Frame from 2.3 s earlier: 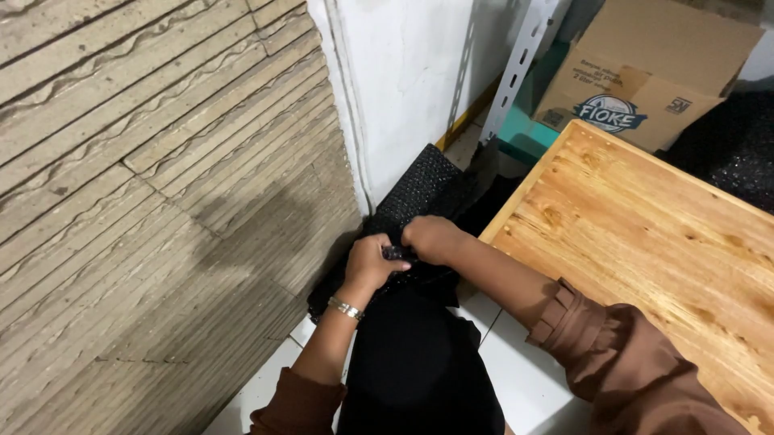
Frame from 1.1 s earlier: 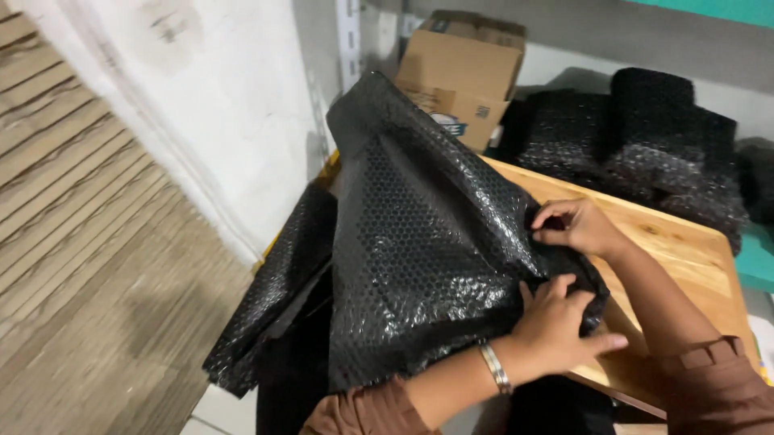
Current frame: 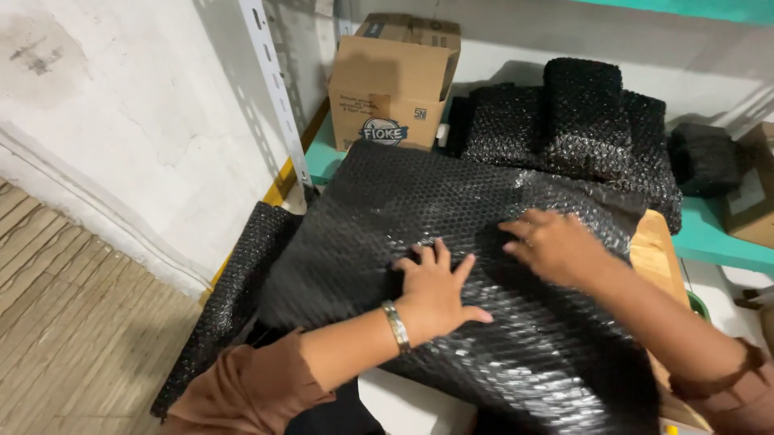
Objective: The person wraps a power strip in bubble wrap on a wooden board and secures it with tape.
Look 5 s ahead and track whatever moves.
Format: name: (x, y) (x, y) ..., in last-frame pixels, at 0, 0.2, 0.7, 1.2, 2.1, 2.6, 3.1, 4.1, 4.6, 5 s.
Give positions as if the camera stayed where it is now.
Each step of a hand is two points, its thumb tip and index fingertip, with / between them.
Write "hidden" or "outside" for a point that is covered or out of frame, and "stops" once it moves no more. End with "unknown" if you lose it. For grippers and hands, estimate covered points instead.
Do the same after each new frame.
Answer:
black bubble wrap sheet: (472, 272) (489, 278) (497, 272) (490, 269) (491, 275) (486, 280) (472, 280) stops
left hand: (489, 315)/(467, 259) (499, 292)/(485, 265) (436, 201)/(407, 173) (397, 186)/(369, 162) (386, 193)/(360, 170) (381, 195)/(358, 172) (411, 196)/(391, 167) (435, 205)/(421, 178) (435, 248)/(406, 206) (397, 221)/(362, 191)
right hand: (507, 247)/(503, 231) (489, 260)/(486, 230) (552, 227)/(557, 206) (611, 218)/(638, 209) (606, 221)/(632, 210) (606, 229)/(632, 217) (549, 223)/(559, 199) (511, 238)/(524, 206) (478, 301)/(498, 242) (547, 267)/(573, 232)

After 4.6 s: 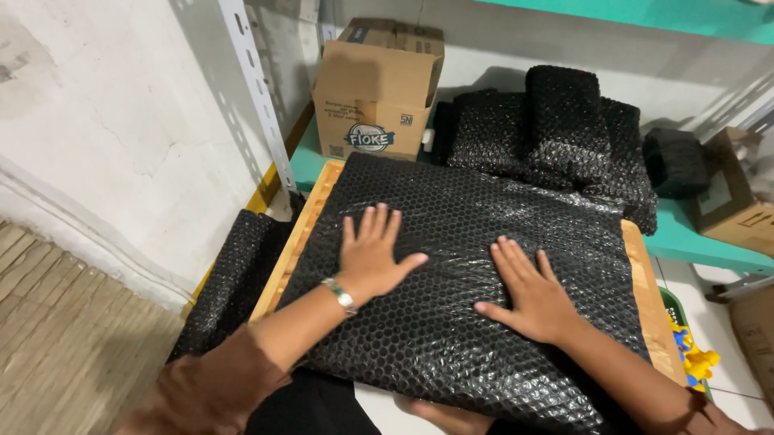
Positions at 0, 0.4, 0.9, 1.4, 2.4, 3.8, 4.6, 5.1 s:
left hand: (426, 257)/(396, 215) (389, 231)/(352, 200) (459, 202)/(434, 177) (413, 178)/(384, 158) (450, 310)/(448, 268) (482, 219)/(466, 194) (405, 196)/(369, 172) (397, 183)/(365, 171)
right hand: (470, 309)/(488, 249) (536, 273)/(559, 237) (502, 215)/(502, 193) (592, 212)/(599, 221) (456, 335)/(469, 277) (481, 215)/(507, 198) (508, 223)/(537, 200) (534, 227)/(556, 205)

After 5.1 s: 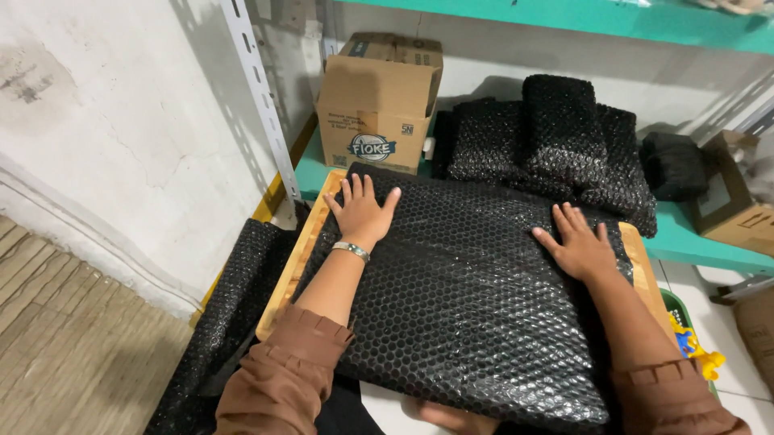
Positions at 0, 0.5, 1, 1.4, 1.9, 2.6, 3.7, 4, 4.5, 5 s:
packaged cream power strip: hidden hidden hidden outside outside (487, 175) (489, 262) stops
left hand: (399, 190)/(368, 179) (384, 200)/(358, 182) (356, 146)/(338, 126) outside outside (464, 186)/(473, 179) (429, 231)/(436, 209) (435, 229)/(437, 210) (433, 218)/(440, 193) (469, 236)/(468, 207)
right hand: (534, 230)/(555, 209) (540, 230)/(556, 210) (538, 189)/(548, 176) outside outside (588, 174)/(556, 151) (540, 243)/(539, 242) (537, 250)/(538, 238) (539, 238)/(546, 217) (473, 250)/(475, 221)

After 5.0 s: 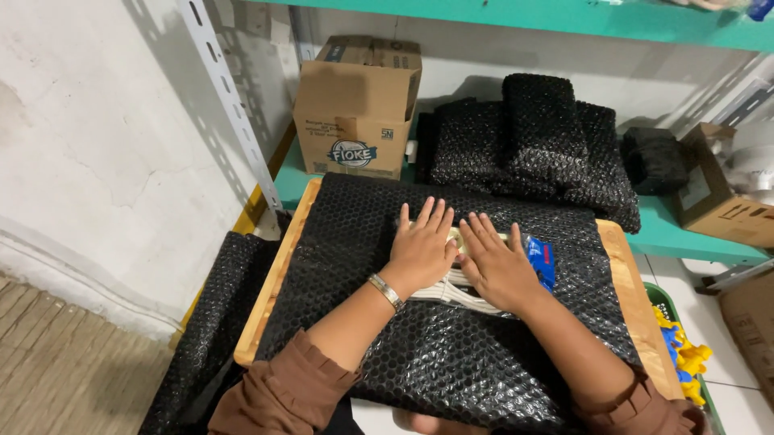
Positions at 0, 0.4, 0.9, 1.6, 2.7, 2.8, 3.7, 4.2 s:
black bubble wrap sheet: (447, 296) (447, 296) (447, 296) (457, 297) (458, 311) (458, 311) (454, 312) (447, 312)
left hand: (452, 243)/(451, 212) (453, 244)/(450, 215) (413, 189)/(407, 180) (353, 193)/(337, 196) (319, 229)/(328, 224) (314, 230)/(328, 227) (485, 256)/(484, 218) (477, 268)/(471, 230)
right hand: (457, 257)/(459, 226) (454, 258)/(460, 227) (519, 210)/(519, 197) (570, 217)/(584, 212) (632, 275)/(621, 283) (624, 269)/(618, 285) (622, 273)/(621, 291) (473, 325)/(479, 239)

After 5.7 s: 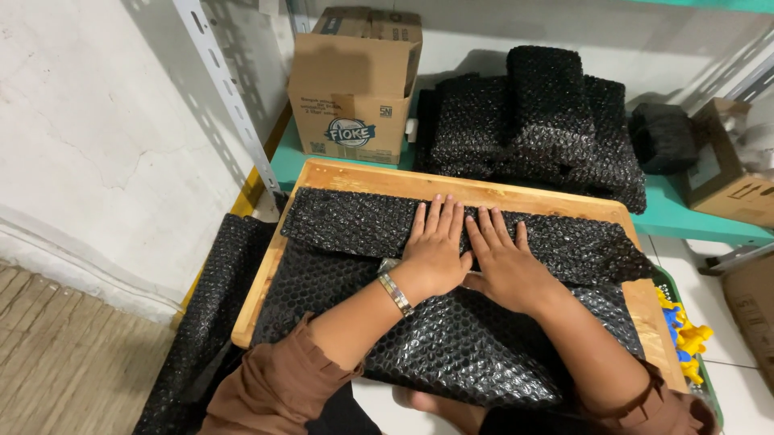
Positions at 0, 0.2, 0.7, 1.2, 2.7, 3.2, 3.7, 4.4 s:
left hand: (469, 252)/(457, 207) (470, 252)/(437, 196) (368, 214)/(341, 188) (470, 260)/(445, 183) (476, 296)/(470, 222) (473, 293)/(470, 222) (471, 291)/(469, 223) (460, 278)/(461, 260)
right hand: (457, 280)/(469, 223) (454, 281)/(468, 224) (452, 282)/(468, 225) (456, 282)/(470, 225) (562, 250)/(580, 224) (466, 306)/(475, 232) (468, 294)/(472, 236) (468, 288)/(470, 238)

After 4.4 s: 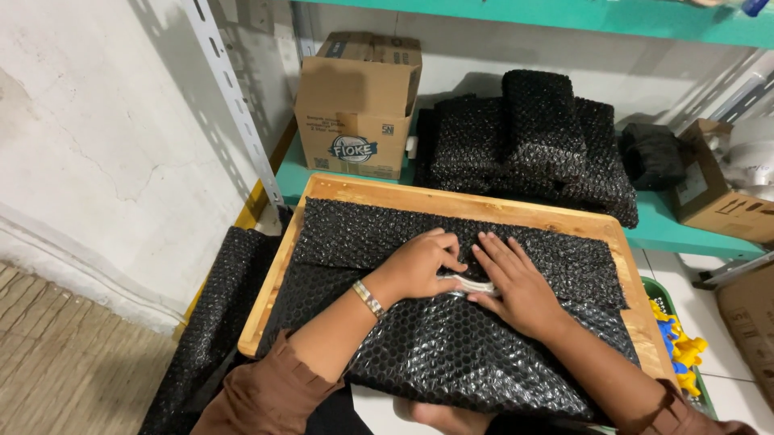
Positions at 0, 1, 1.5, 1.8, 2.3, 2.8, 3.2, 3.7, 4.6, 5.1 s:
black bubble wrap sheet: (453, 302) (452, 278) (457, 260) (453, 258) (446, 254) (446, 248) (452, 251) (451, 254) stops
left hand: (460, 288)/(461, 271) (465, 264)/(471, 256) (473, 249)/(460, 211) (457, 280)/(450, 207) (316, 243)/(324, 229) (305, 191)/(307, 170) (492, 230)/(467, 208) (477, 220)/(465, 219) (473, 219)/(467, 216) (438, 223)/(425, 213)
right hand: (468, 299)/(470, 249) (521, 324)/(494, 307) (481, 220)/(478, 211) (473, 223)/(472, 216) (472, 223)/(473, 216) (474, 222)/(474, 216) (478, 225)/(474, 217) (557, 244)/(547, 231) (491, 222)/(481, 207) (486, 227)/(483, 219)

